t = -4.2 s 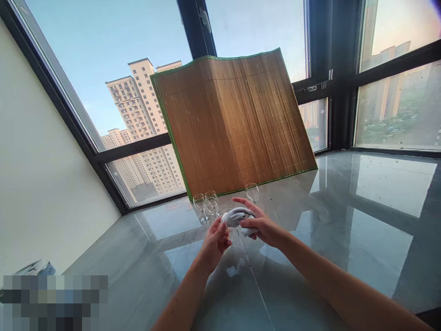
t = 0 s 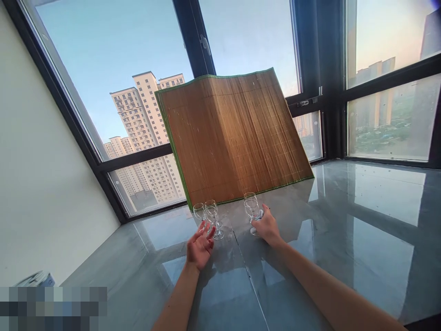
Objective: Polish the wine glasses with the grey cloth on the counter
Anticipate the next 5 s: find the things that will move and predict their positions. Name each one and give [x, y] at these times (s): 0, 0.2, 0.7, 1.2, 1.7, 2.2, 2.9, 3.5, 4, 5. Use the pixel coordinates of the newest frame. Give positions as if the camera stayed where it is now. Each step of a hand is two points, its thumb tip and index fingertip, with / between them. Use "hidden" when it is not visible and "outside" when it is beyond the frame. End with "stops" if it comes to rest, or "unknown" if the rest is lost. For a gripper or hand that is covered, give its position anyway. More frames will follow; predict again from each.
grey cloth: [258, 220] [258, 220] [264, 218] [276, 210] [247, 219] [232, 235] [235, 229] [234, 233] [227, 235] [231, 238]
clear wine glass: [212, 219] [212, 219] [212, 220] [212, 227] [217, 227] [224, 238] [225, 232] [226, 234] [220, 235] hidden
left hand: [205, 232]/[205, 221] [206, 232]/[208, 221] [204, 231]/[207, 221] [205, 230]/[208, 224] [221, 232]/[214, 222] [229, 246]/[228, 229] [230, 240]/[221, 224] [230, 242]/[223, 225] [222, 240]/[218, 224] unknown
right hand: [255, 222]/[263, 205] [257, 221]/[262, 207] [262, 220]/[267, 207] [275, 212]/[283, 201] [246, 222]/[249, 203] [232, 238]/[230, 215] [238, 225]/[235, 216] [238, 230]/[237, 215] [236, 252]/[225, 219] [235, 248]/[225, 223]

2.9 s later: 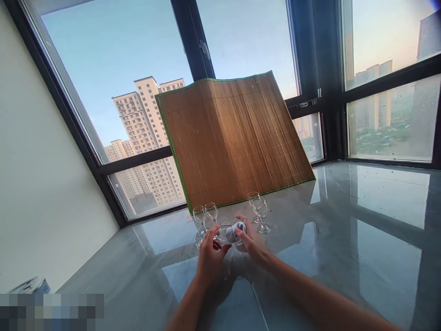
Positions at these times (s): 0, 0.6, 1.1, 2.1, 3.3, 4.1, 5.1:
grey cloth: [236, 232] [234, 237] [227, 239] [232, 242] [232, 240] [235, 237] [233, 236]
clear wine glass: [225, 235] [225, 237] [219, 239] hidden [223, 242] [226, 240] [219, 244]
right hand: [238, 228]/[236, 218] [239, 233]/[237, 218] [237, 256]/[225, 222] [235, 252]/[225, 226] [238, 244]/[226, 226] [237, 242]/[229, 224] [236, 242]/[233, 226]

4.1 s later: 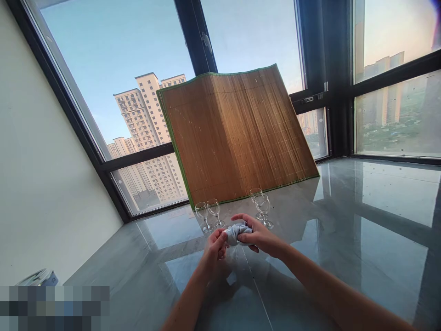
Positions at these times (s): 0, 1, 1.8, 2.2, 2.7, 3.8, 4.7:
grey cloth: [237, 234] [236, 232] [233, 258] [220, 258] [235, 234] [237, 232] [239, 232]
clear wine glass: [229, 236] [221, 240] [226, 239] [226, 239] [238, 215] [245, 210] [245, 210]
black smartphone: [89, 309] [89, 309] hidden hidden hidden outside outside
left hand: [225, 232]/[228, 235] [205, 225]/[216, 227] [203, 226]/[202, 228] [197, 227]/[191, 224] [199, 228]/[196, 223] [88, 317]/[77, 313] [91, 309]/[72, 316]
right hand: [239, 238]/[231, 221] [238, 238]/[235, 222] [238, 260]/[223, 241] [228, 271]/[215, 243] [239, 242]/[235, 226] [243, 238]/[238, 221] [243, 239]/[239, 223]

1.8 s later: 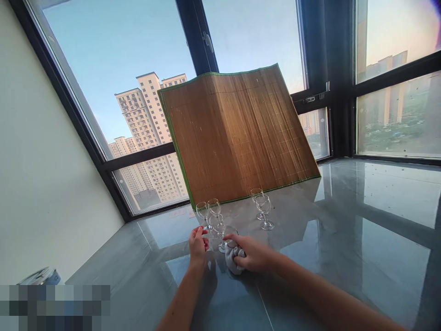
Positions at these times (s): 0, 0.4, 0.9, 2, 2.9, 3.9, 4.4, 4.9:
grey cloth: [234, 257] [221, 258] [235, 234] [238, 232] stops
clear wine glass: [227, 239] [227, 239] [239, 216] [246, 209] stops
left hand: [204, 226]/[203, 228] [198, 226]/[192, 224] [200, 228]/[197, 222] [90, 315]/[79, 311] [93, 307]/[74, 313] [86, 310]/[80, 308] [83, 318]/[75, 317] [92, 319]/[77, 321]
right hand: [239, 260]/[224, 241] [229, 271]/[216, 243] [240, 242]/[236, 226] [244, 238]/[238, 221] stops

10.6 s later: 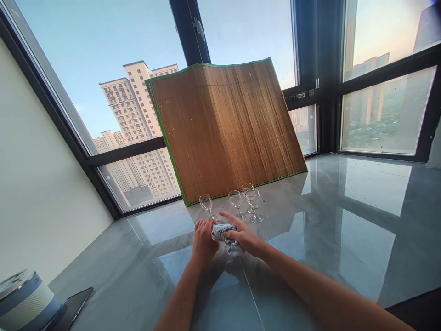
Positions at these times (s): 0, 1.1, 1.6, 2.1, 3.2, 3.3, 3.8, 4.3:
grey cloth: [224, 234] [229, 225] [227, 239] [233, 230] [240, 221] [238, 222] [233, 226] [235, 226]
clear wine glass: [217, 233] [217, 227] [216, 226] [227, 219] [238, 206] stops
left hand: [212, 234]/[217, 228] [218, 228]/[213, 220] [222, 237]/[216, 216] [212, 230]/[208, 217] [208, 224]/[203, 211] [207, 224]/[203, 211] [206, 223]/[205, 211] [208, 221]/[209, 212]
right hand: [226, 234]/[218, 213] [228, 222]/[227, 206] [222, 244]/[218, 215] [229, 230]/[233, 213] [240, 222]/[245, 209] [237, 224]/[238, 212] [242, 234]/[236, 228] [244, 233]/[239, 227]

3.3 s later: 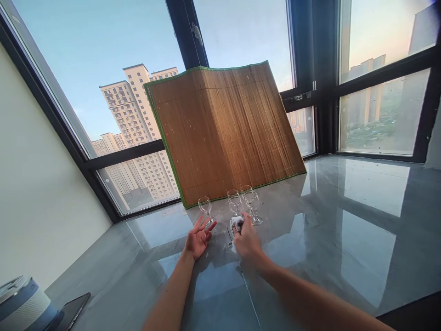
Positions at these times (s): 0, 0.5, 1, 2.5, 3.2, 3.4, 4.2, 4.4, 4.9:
grey cloth: [236, 225] [232, 229] [234, 229] [226, 223] [228, 222] [232, 217] [229, 221] [228, 225] [228, 219]
clear wine glass: [205, 210] [205, 210] [210, 213] [214, 226] [217, 227] [217, 228] [211, 223] stops
left hand: [206, 227]/[202, 214] [205, 226]/[204, 214] [206, 225]/[208, 215] [212, 236]/[213, 228] [220, 239]/[225, 231] [218, 238]/[222, 228] [208, 232]/[209, 223] stops
right hand: [236, 227]/[237, 215] [241, 237]/[235, 231] [243, 236]/[238, 230] [227, 226]/[228, 205] [234, 224]/[231, 202] [239, 221]/[232, 201] [233, 229]/[228, 208] [233, 233]/[224, 210] [232, 228]/[233, 203]

